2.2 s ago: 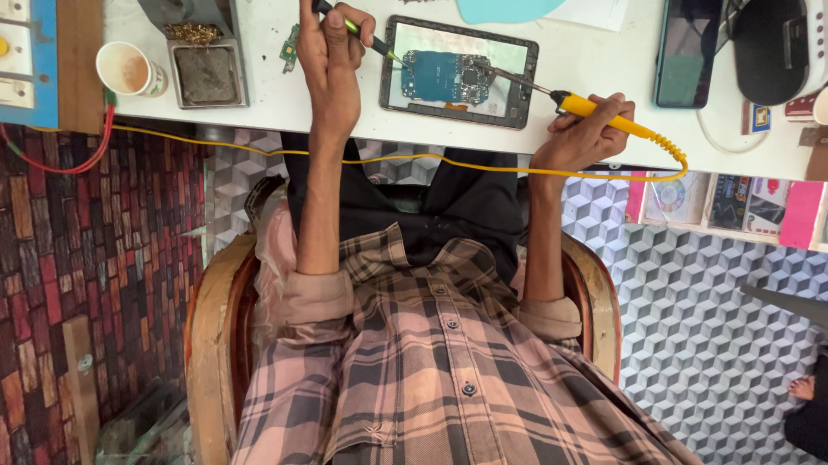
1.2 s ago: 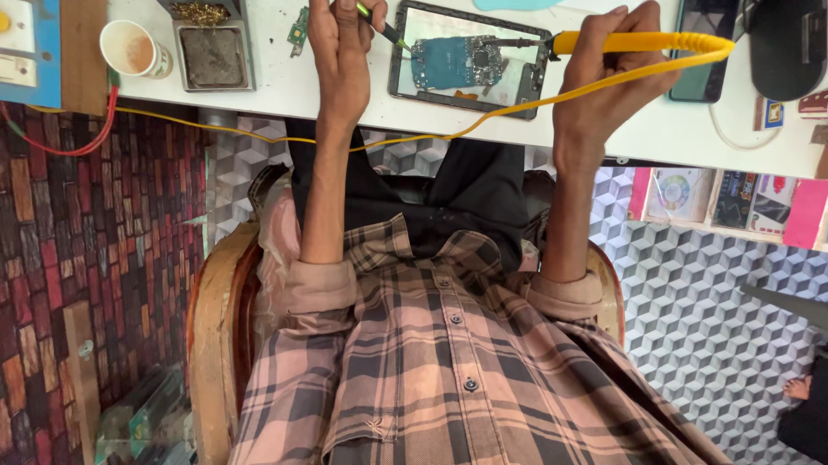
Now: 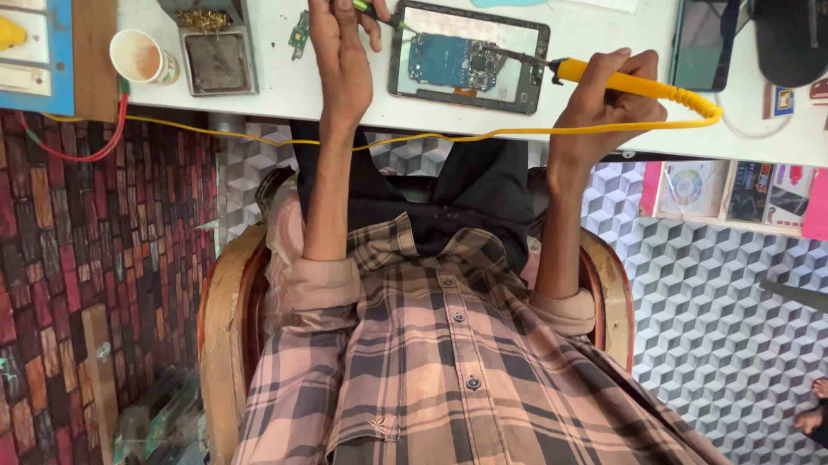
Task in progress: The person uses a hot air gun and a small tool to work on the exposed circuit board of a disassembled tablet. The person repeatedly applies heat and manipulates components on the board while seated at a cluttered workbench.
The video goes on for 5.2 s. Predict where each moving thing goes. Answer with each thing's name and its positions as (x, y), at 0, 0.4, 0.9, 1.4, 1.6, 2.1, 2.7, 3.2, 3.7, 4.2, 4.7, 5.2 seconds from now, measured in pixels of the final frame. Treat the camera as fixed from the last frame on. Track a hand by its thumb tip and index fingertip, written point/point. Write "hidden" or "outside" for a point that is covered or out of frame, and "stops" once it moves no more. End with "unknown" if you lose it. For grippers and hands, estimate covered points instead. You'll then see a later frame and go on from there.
yellow soldering iron: (591, 74) (592, 71) (590, 79) (590, 73) (594, 73) (600, 91) (594, 98) (592, 94) (620, 65) (618, 51) (619, 61) (615, 72)
green and black screwdriver: (373, 10) (379, 14) (388, 20) (400, 21) (400, 18) outside (367, 5) (365, 1) outside (357, 2) stops
left hand: outside (344, 0)/(368, 6) outside/(370, 16) (358, 2)/(363, 33) outside/(366, 24) outside outside outside outside outside outside outside
right hand: (623, 46)/(608, 89) (623, 42)/(609, 89) (625, 49)/(606, 95) (621, 40)/(603, 87) (628, 50)/(603, 79) (646, 81)/(610, 91) (634, 84)/(601, 94) (631, 78)/(599, 92) (647, 77)/(633, 69) (659, 41)/(627, 48) (662, 49)/(627, 60) (657, 58)/(628, 70)

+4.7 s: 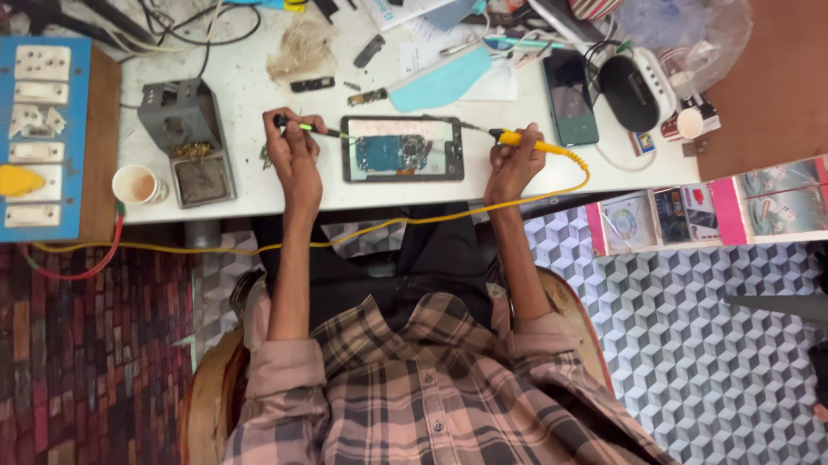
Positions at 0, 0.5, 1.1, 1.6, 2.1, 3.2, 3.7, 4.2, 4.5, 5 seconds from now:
yellow soldering iron: (512, 138) (512, 146) (503, 147) (506, 147) (503, 149) (510, 148) (502, 153) stops
right hand: (538, 126)/(518, 137) (536, 133)/(521, 143) (524, 133)/(511, 145) (530, 133)/(515, 144) (525, 136)/(511, 149) (537, 134)/(520, 142) (528, 141)/(513, 152) stops

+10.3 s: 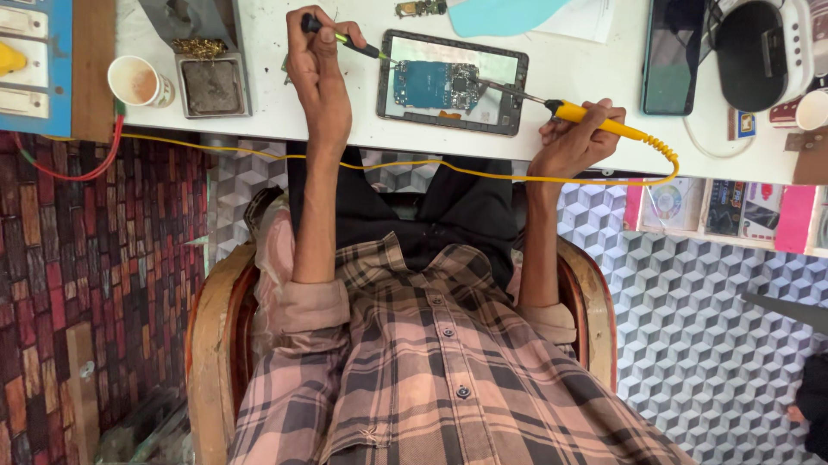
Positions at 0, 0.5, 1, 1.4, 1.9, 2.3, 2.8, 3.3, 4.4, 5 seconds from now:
yellow soldering iron: (578, 115) (574, 119) (572, 120) (573, 121) (572, 108) (560, 87) (552, 71) (544, 79) (587, 107) (593, 98)
green and black screwdriver: (348, 40) (345, 43) (346, 42) (343, 43) (346, 50) (382, 58) (383, 54) (371, 58) hidden hidden
left hand: (325, 31)/(339, 30) (325, 34)/(335, 23) (325, 35)/outside (324, 35)/(340, 19) (321, 44)/(341, 42) (340, 45)/(351, 66) (346, 39)/(352, 58) (348, 52)/(370, 59) (349, 46)/(345, 70) (349, 54)/(347, 79)
right hand: (612, 103)/(586, 114) (607, 105)/(582, 117) (604, 107)/(581, 119) (605, 106)/(582, 118) (591, 82)/(583, 105) (540, 63)/(547, 87) (541, 58)/(548, 69) (529, 59)/(534, 81) (605, 96)/(588, 94) (619, 101)/(602, 91)

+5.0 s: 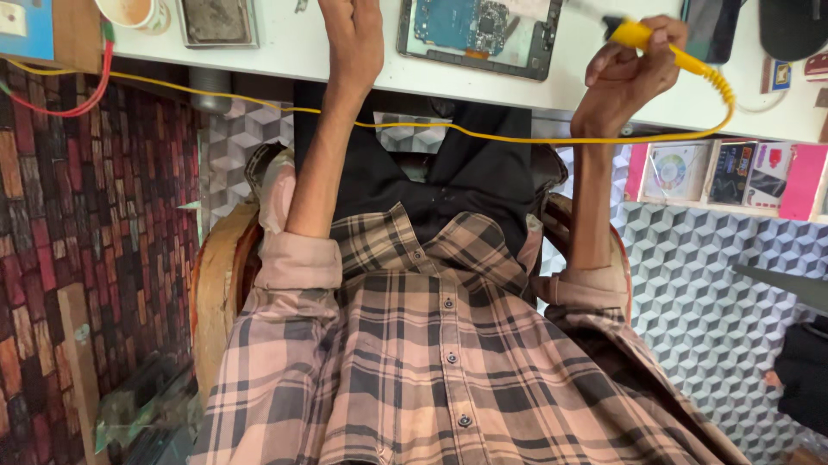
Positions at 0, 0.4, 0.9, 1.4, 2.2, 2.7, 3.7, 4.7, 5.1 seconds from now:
yellow soldering iron: (639, 37) (627, 41) (615, 44) (614, 43) (611, 45) stops
left hand: outside/(363, 12) outside/(358, 8) outside/(362, 11) outside/(359, 4) outside/(353, 3) outside/(352, 1) outside outside outside
right hand: (671, 39)/(649, 29) (661, 32)/(631, 40) (654, 31)/(622, 44) (651, 32)/(620, 43) (645, 29)/(614, 43) (648, 29)/(616, 42) (649, 32)/(615, 43) (643, 30)/(611, 43) (651, 37)/(620, 43)

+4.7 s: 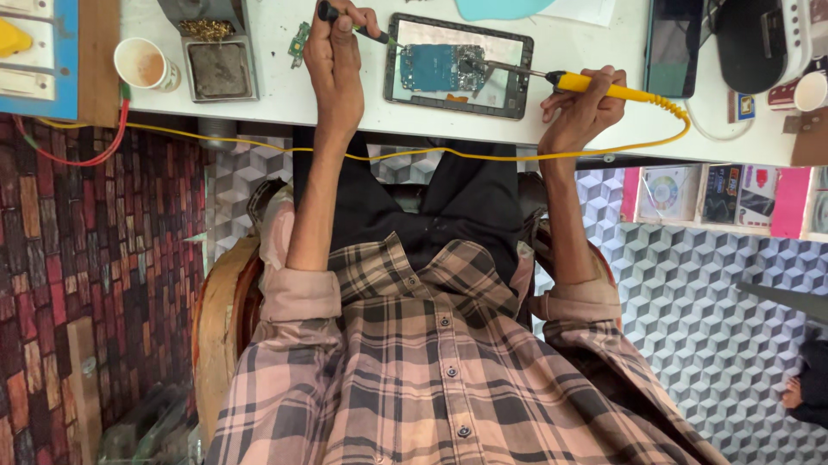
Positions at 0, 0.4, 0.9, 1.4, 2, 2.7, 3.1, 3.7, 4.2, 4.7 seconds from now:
yellow soldering iron: (582, 84) (587, 86) (706, 274) (691, 372) (618, 79) (582, 81) (579, 77) (590, 76) (589, 79) (584, 85)
right hand: (613, 68)/(586, 79) (620, 74)/(594, 80) (698, 288)/(734, 299) (683, 376)/(700, 384) (653, 71)/(626, 71) (609, 64)/(584, 78) (609, 58)/(583, 74) (620, 62)/(589, 74) (620, 69)/(590, 79) (616, 71)/(589, 82)

